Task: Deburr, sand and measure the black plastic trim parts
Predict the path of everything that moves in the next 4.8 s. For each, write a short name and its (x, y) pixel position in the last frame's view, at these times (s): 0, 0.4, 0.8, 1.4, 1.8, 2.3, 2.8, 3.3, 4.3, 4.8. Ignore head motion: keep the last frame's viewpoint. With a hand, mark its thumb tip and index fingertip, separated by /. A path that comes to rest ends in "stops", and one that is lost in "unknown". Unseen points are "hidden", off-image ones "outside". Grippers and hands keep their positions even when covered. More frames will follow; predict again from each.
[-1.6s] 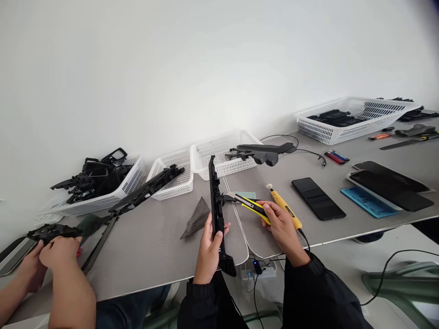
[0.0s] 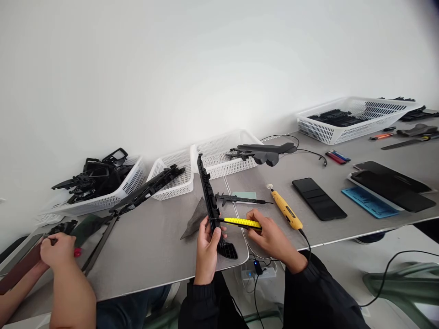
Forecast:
long black plastic trim part: (211, 205) (212, 203) (210, 202) (209, 201) (212, 200) (212, 198) stops
left hand: (218, 226)/(213, 215) (220, 230)/(214, 213) (220, 229)/(214, 213) (219, 231)/(212, 211) (218, 230)/(216, 215) (219, 230)/(214, 212) (221, 230)/(215, 213) (219, 232)/(214, 213) (216, 237)/(213, 212) (217, 237)/(212, 211)

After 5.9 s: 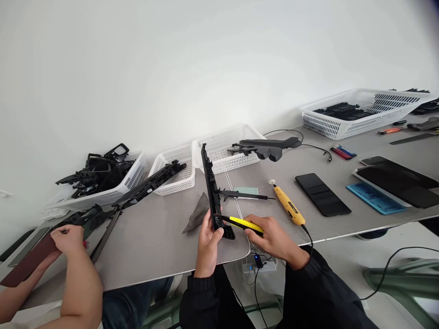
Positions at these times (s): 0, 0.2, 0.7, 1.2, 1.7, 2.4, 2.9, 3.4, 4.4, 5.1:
long black plastic trim part: (213, 190) (212, 190) (211, 190) (211, 190) (214, 190) (218, 189) (220, 187) (230, 183) hidden (228, 187)
yellow and black utility knife: (244, 225) (245, 225) (246, 223) (246, 224) (248, 215) (247, 224) (246, 220) (244, 217) (246, 213) (252, 209)
right hand: (245, 228)/(244, 231) (246, 229)/(245, 232) (247, 228)/(245, 231) (247, 228)/(246, 231) (248, 220)/(246, 222) (247, 228)/(247, 228) (245, 224)/(243, 221) (245, 219)/(240, 215) (248, 215)/(243, 211) (251, 212)/(247, 208)

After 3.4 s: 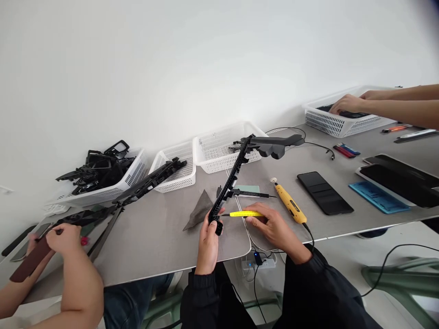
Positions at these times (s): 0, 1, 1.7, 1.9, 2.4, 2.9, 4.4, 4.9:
long black plastic trim part: (231, 180) hidden (230, 184) (223, 189) (228, 190) (235, 187) (240, 187) (240, 187)
yellow and black utility knife: (246, 215) (247, 211) (253, 207) (251, 210) (256, 205) (261, 201) (266, 197) (270, 193)
right hand: (246, 217)/(241, 213) (249, 213)/(245, 209) (252, 209)/(249, 206) (252, 211)/(248, 208) (257, 207)/(253, 203) (261, 205)/(257, 201) (270, 202)/(265, 193) (273, 200)/(268, 195)

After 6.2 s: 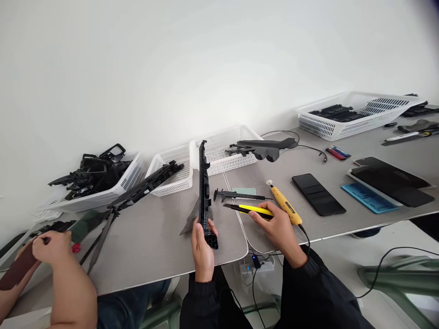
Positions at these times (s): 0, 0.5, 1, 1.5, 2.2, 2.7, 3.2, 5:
long black plastic trim part: (204, 194) (210, 194) (207, 194) (213, 214) (222, 213) (221, 204) (218, 206) (219, 208)
white and pale green sanding block: (244, 192) (244, 192) (244, 192) (234, 187) (224, 168) (223, 175) (224, 175) (226, 174)
left hand: (198, 222)/(210, 221) (201, 223)/(206, 214) (212, 223)/(210, 215) (223, 238)/(228, 221) (221, 182)/(218, 170) (214, 179)/(220, 174) stops
right hand: (250, 211)/(256, 212) (245, 211)/(246, 209) (244, 199)/(242, 191) (239, 193)/(240, 189) (226, 170)/(223, 169) (223, 172)/(227, 178) (224, 171)/(226, 177) (228, 176)/(227, 172)

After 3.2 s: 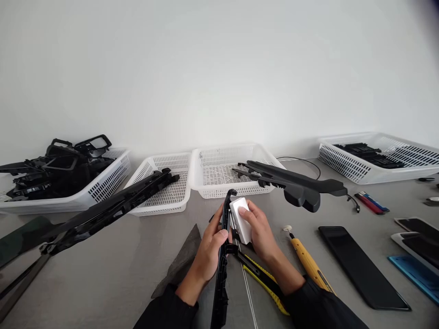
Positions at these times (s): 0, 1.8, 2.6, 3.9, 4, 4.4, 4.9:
white and pale green sanding block: (241, 219) (244, 217) (235, 217) (236, 227) (236, 221) (236, 218) (238, 218)
left hand: (227, 227)/(228, 204) (224, 223)/(227, 205) (219, 217)/(222, 204) (214, 214)/(224, 214) (214, 214)/(225, 213) (214, 214)/(222, 207) (215, 214)/(222, 207)
right hand: (238, 207)/(237, 213) (242, 216)/(239, 207) (230, 220)/(232, 207) (232, 224)/(229, 219) (233, 220)/(229, 215) (233, 216)/(231, 212) (236, 217)/(232, 211)

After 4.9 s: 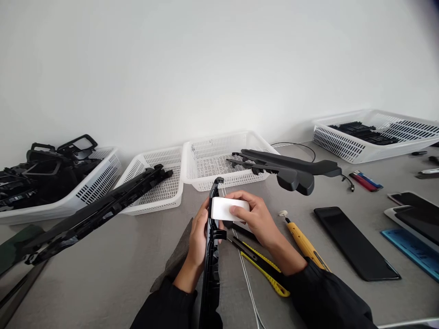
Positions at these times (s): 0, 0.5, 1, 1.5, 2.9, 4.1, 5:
white and pale green sanding block: (230, 210) (226, 213) (230, 210) (231, 208) (229, 210) (226, 210) (234, 200)
left hand: (207, 207)/(216, 200) (206, 206)/(214, 199) (205, 206)/(212, 198) (206, 206)/(214, 198) (207, 204)/(214, 197) (211, 205)/(220, 206) (217, 209)/(219, 197)
right hand: (228, 209)/(225, 203) (226, 210)/(224, 204) (227, 209)/(225, 204) (230, 207)/(227, 201) (228, 210)/(225, 205) (226, 208)/(223, 202) (235, 198)/(233, 196)

